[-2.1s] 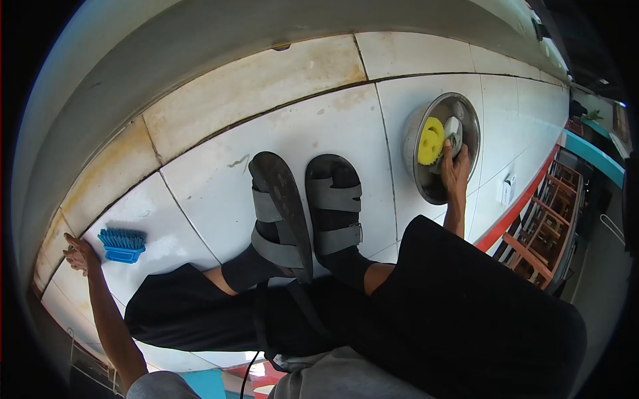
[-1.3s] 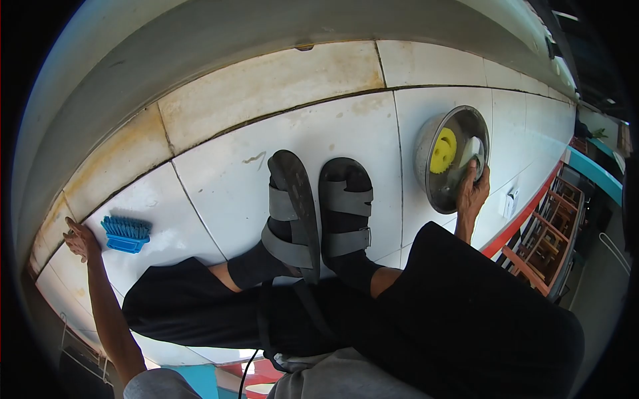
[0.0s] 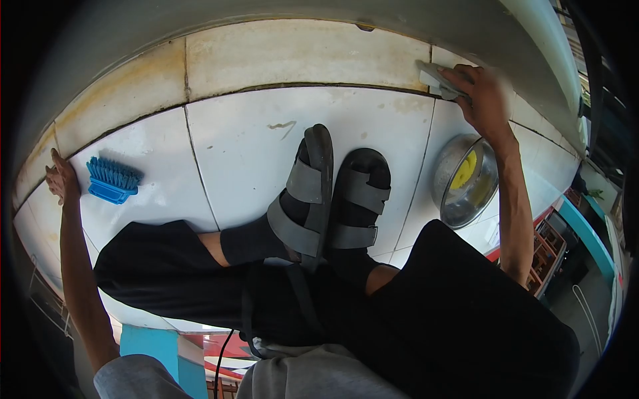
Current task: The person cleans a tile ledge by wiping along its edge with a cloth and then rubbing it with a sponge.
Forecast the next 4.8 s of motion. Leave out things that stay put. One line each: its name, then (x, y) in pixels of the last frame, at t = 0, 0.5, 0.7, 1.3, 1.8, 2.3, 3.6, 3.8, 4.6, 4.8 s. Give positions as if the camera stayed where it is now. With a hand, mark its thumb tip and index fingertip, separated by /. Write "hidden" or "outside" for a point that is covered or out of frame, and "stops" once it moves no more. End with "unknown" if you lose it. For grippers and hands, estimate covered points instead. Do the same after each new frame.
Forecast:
grey cloth bunched with a white sponge: (439, 81) (442, 64) (433, 78) (440, 78) (436, 81) (441, 70) (439, 74) (431, 65) (424, 82) (429, 84)
right hand: (460, 92)/(447, 63) (467, 82)/(448, 53) (458, 87)/(435, 62) (466, 91)/(440, 67) (456, 94)/(435, 69) (460, 87)/(440, 60) (443, 81)/(440, 60) (435, 73)/(438, 55) (422, 89)/(431, 72) (433, 93)/(438, 81)

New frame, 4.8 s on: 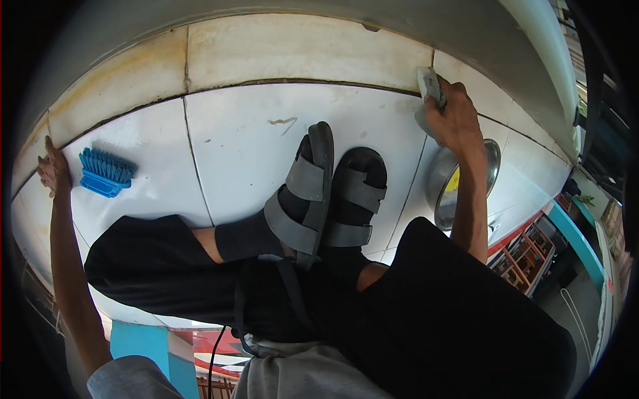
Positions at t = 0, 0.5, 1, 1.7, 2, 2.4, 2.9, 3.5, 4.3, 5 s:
grey cloth bunched with a white sponge: (430, 88) (432, 72) (421, 88) (431, 62) (434, 66) (423, 78) (416, 65) (420, 65) (419, 88) (430, 89)
right hand: (434, 97)/(439, 84) (430, 78)/(436, 70) (418, 92)/(423, 78) (430, 73)/(435, 61) (431, 76)/(438, 62) (421, 81)/(425, 68) (415, 76)/(420, 62) (422, 76)/(430, 68) (421, 84)/(428, 75) (434, 93)/(437, 80)

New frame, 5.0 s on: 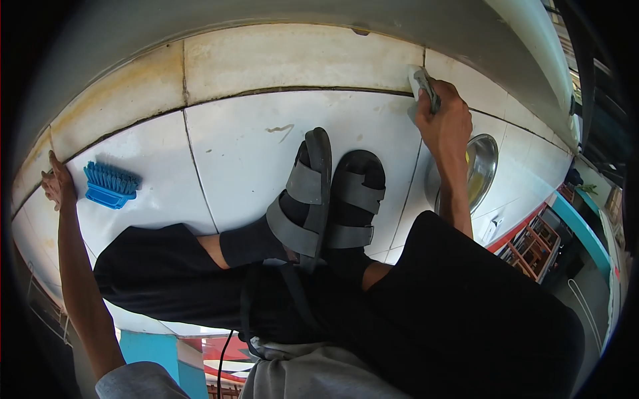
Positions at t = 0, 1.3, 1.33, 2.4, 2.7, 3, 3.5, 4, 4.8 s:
grey cloth bunched with a white sponge: (422, 88) (435, 78) (438, 80) (424, 82) (420, 81) (436, 86) (428, 85) (418, 82) (368, 76)
left hand: (54, 149)/(40, 172) (58, 152)/(42, 163) (57, 152)/(42, 165) (52, 155)/(42, 153) (54, 156)/(44, 154) (54, 156)/(44, 155) (53, 158)/(43, 153) (52, 158)/(43, 154) (50, 153)/(42, 169)
right hand: (426, 92)/(429, 79) (456, 96)/(439, 79) (456, 96)/(439, 79) (446, 97)/(429, 91) (442, 95)/(427, 90) (454, 101)/(438, 94) (451, 101)/(434, 94) (441, 97)/(424, 92) (398, 88)/(373, 88)

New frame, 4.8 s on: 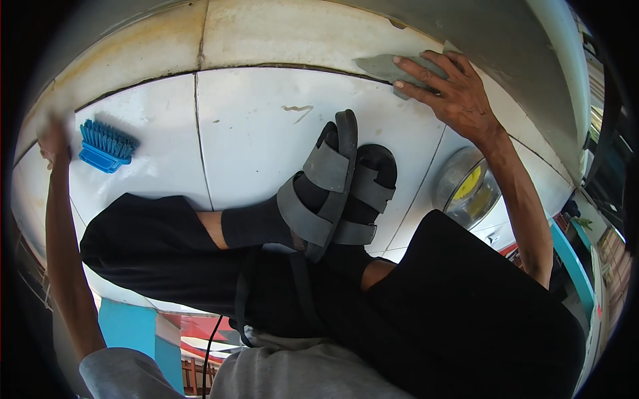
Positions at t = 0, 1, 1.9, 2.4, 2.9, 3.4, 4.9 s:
grey cloth bunched with a white sponge: (398, 70) (332, 52) (437, 84) (470, 107) (500, 100) (462, 100) (465, 83)
left hand: (51, 108)/(41, 125) (52, 107)/(38, 124) (54, 108)/(41, 119) (59, 109)/(45, 112) (57, 114)/(49, 106) stops
right hand: (427, 88)/(402, 83) (369, 67)/(335, 69) (462, 104)/(442, 90) (479, 101)/(469, 87) (503, 104)/(504, 94) (479, 123)/(466, 104) (481, 109)/(465, 92)

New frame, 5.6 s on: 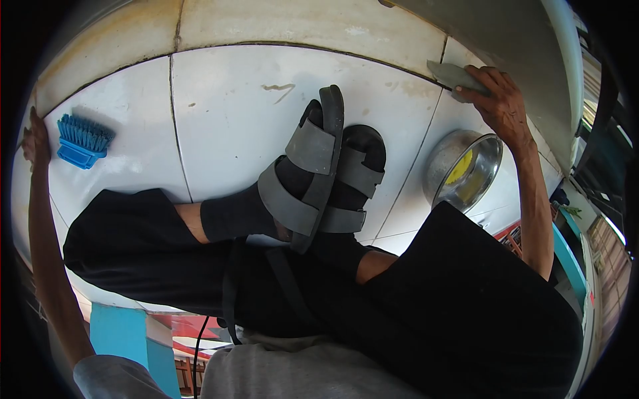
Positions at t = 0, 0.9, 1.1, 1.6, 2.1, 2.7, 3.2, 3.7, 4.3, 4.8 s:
grey cloth bunched with a white sponge: (455, 78) (459, 67) (457, 67) (454, 67) (449, 66) (453, 62) (452, 55) (446, 42) (443, 54) (439, 59)
right hand: (478, 96)/(463, 85) (477, 93)/(463, 79) (479, 90)/(465, 74) (475, 88)/(460, 72) (470, 90)/(453, 71) (468, 88)/(455, 71) (469, 79)/(454, 57) (461, 70)/(445, 48) (458, 79)/(442, 59) (456, 83)/(439, 63)

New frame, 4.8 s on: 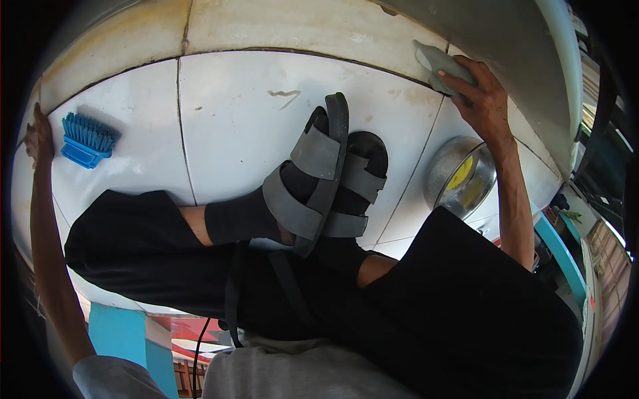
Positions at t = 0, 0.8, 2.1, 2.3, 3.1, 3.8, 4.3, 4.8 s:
grey cloth bunched with a white sponge: (440, 67) (445, 74) (448, 70) (440, 69) (455, 78) (433, 53) (457, 71) (457, 71)
right hand: (457, 90)/(441, 71) (462, 97)/(446, 76) (465, 94)/(450, 73) (464, 88)/(448, 68) (459, 84)/(453, 62) (439, 60)/(432, 39) (460, 75)/(457, 58) (459, 73)/(457, 57)

